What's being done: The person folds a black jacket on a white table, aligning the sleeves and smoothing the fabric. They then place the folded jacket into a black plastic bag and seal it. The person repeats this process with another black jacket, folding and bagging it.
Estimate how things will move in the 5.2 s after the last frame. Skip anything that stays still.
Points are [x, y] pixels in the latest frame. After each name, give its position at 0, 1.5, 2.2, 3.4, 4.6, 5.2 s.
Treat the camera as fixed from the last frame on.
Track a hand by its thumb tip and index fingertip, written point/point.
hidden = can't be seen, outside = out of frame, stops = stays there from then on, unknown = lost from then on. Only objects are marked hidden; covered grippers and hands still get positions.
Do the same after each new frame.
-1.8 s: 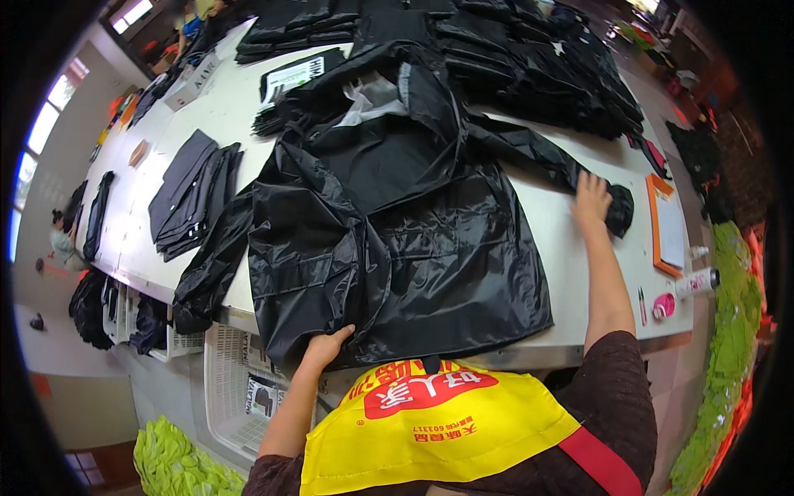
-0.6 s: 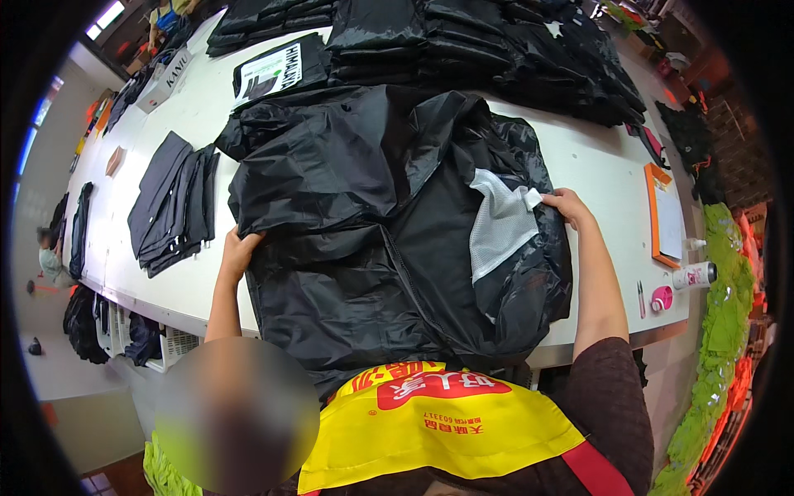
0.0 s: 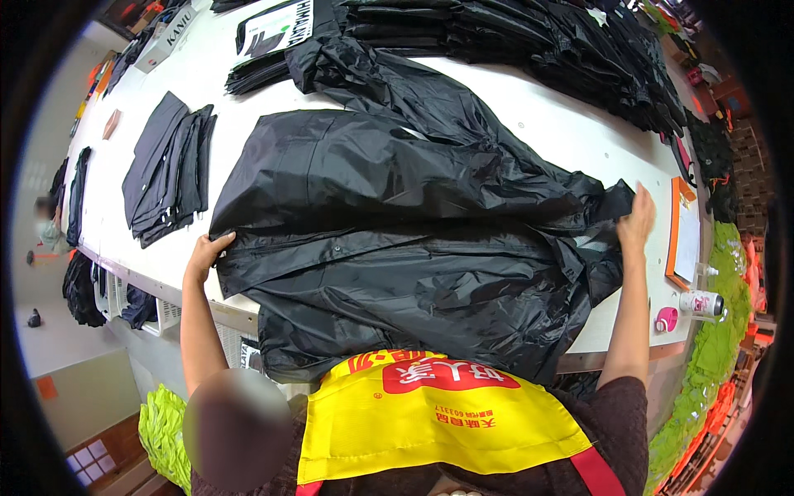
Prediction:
black hooded jacket: [416, 242] [374, 216] [422, 212] [418, 211] [402, 190] [384, 221]
left hand: [232, 240]/[229, 242] [253, 218]/[249, 203] [254, 213]/[248, 202] [248, 189]/[244, 201] [251, 198]/[240, 199] [320, 240]/[320, 233]
right hand: [627, 209]/[636, 185] [380, 248]/[384, 239] [322, 212]/[324, 211] [328, 224]/[332, 222] [331, 222]/[334, 215] [342, 214]/[345, 213]

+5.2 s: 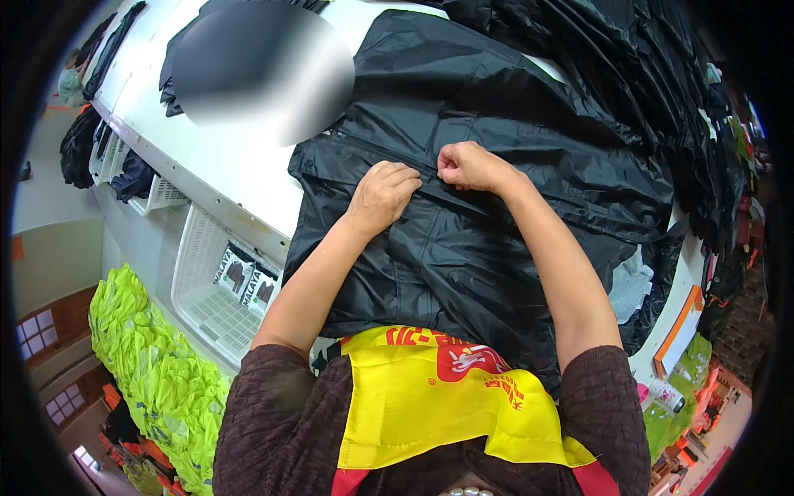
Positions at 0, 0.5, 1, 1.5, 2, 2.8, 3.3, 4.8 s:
black hooded jacket: [490, 205] [482, 205] [480, 207] [477, 203] [500, 224] [504, 209] [497, 208] [484, 215]
left hand: [412, 190]/[417, 183] [413, 188]/[417, 181] [412, 186]/[415, 178] [412, 186]/[416, 174] [406, 181]/[419, 160] [409, 181]/[420, 164] [410, 180]/[420, 162] [413, 181]/[419, 168]
right hand: [447, 174]/[447, 174] [449, 165]/[446, 158] [438, 173]/[439, 170] [440, 173]/[442, 164] [492, 175]/[488, 171] [442, 169]/[460, 170] [443, 168]/[459, 170] [483, 178]/[483, 172]

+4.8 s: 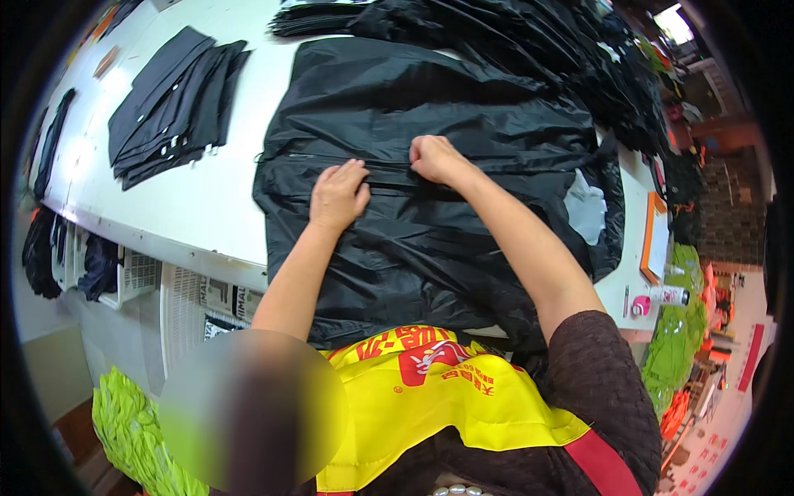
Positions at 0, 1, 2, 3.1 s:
black hooded jacket: [434, 192] [491, 186] [495, 182] [460, 159]
left hand: [364, 182]/[366, 169] [516, 183]/[518, 162] [500, 172]/[493, 167] [315, 149]/[307, 147]
right hand: [422, 163]/[421, 159] [577, 178]/[578, 183] [575, 197]/[577, 194] [422, 157]/[424, 155]

